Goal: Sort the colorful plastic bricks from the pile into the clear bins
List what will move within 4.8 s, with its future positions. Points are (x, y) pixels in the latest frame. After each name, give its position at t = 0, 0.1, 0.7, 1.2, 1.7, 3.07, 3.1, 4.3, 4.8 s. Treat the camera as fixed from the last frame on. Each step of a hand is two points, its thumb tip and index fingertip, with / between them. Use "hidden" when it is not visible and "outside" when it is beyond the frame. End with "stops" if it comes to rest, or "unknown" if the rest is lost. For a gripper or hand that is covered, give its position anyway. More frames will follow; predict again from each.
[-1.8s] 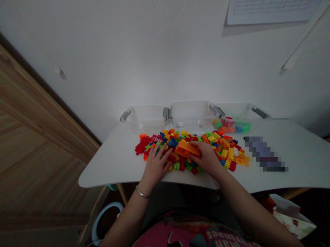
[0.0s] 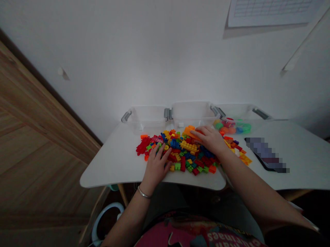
large orange block: (191, 132) (192, 131) (196, 127) (201, 104) (190, 124) stops
yellow wheeled base brick: (189, 146) (189, 146) (189, 146) (189, 146) (189, 146) (187, 146) (187, 146) (178, 150) (144, 115)
right hand: (194, 140)/(191, 133) (193, 140)/(191, 132) (199, 134)/(196, 128) (207, 106)/(210, 99) (193, 112)/(192, 114) (189, 150)/(192, 146) (189, 150)/(192, 146) (189, 153)/(186, 146) (206, 157)/(202, 149)

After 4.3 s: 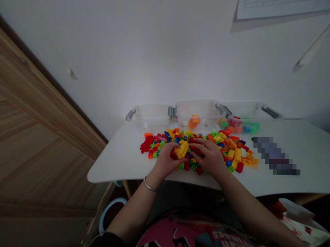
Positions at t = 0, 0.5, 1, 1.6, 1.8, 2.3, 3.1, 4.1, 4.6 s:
yellow wheeled base brick: (181, 149) (148, 113) (157, 114) (160, 127) stops
blue wheeled base brick: (177, 140) (177, 140) (177, 140) (177, 140) (177, 140) (177, 140) (182, 145) (166, 126) (137, 111)
left hand: (186, 158)/(179, 148) (152, 120)/(143, 113) (157, 117)/(154, 110) (153, 117)/(154, 112) (162, 132)/(163, 125) (178, 151)/(178, 137) (177, 148)/(178, 140) (162, 134)/(155, 125) (140, 118)/(131, 109)
right hand: (193, 151)/(190, 145) (210, 156)/(206, 148) (208, 157)/(205, 149) (209, 155)/(207, 148) (210, 155)/(208, 148) stops

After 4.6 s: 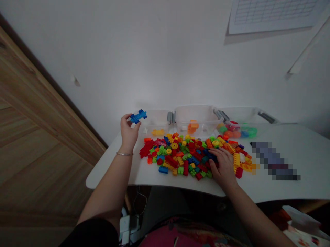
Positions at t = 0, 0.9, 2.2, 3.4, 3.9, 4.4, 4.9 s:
blue wheeled base brick: (138, 117) (145, 135) stops
large red animal-shaped piece: (146, 148) (146, 148) (147, 148) (145, 146) (138, 128) (150, 121) (152, 123)
left hand: (140, 123)/(132, 115) (142, 123)/(140, 120) (145, 151)/(141, 146) (144, 151)/(141, 148) (139, 137)/(135, 132) (147, 123)/(145, 119) (150, 121)/(147, 121)

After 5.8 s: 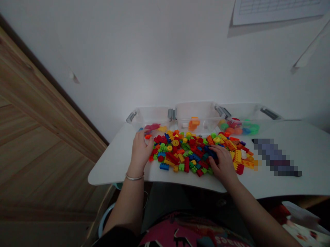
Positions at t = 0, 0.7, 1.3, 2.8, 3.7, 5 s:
red figure-shaped piece: (160, 139) (160, 139) (161, 140) hidden (145, 116) (161, 128)
left hand: (151, 137)/(150, 130) (155, 147)/(160, 138) (155, 144)/(160, 137) unknown

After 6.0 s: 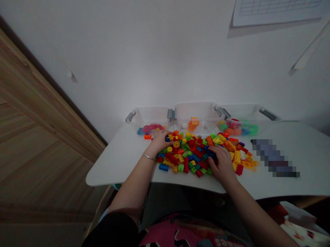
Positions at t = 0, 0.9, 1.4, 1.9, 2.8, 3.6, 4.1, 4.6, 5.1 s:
small yellow piece: (167, 134) (168, 128) (146, 114) hidden hidden (156, 129) stops
small dark blue piece: (168, 139) (168, 139) (168, 139) (168, 139) (168, 139) (166, 139) (164, 138) (156, 135) (150, 113)
left hand: (172, 143)/(172, 133) (164, 134)/(165, 132) (147, 119)/(145, 120) unknown

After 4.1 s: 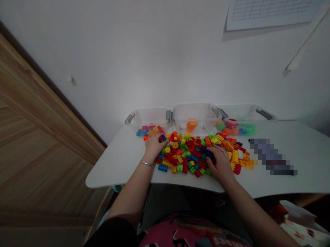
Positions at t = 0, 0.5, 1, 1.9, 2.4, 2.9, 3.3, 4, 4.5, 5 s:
small dark blue piece: (162, 139) (155, 137) (149, 115) (147, 121) (150, 126) (153, 130) stops
left hand: (168, 140)/(163, 134) (160, 137)/(155, 133) (147, 115)/(144, 112) (153, 120)/(145, 121) (156, 119)/(151, 113) (172, 140)/(179, 137) (172, 140)/(176, 138) (164, 140)/(165, 138) (166, 138)/(170, 133) (164, 138)/(166, 136)

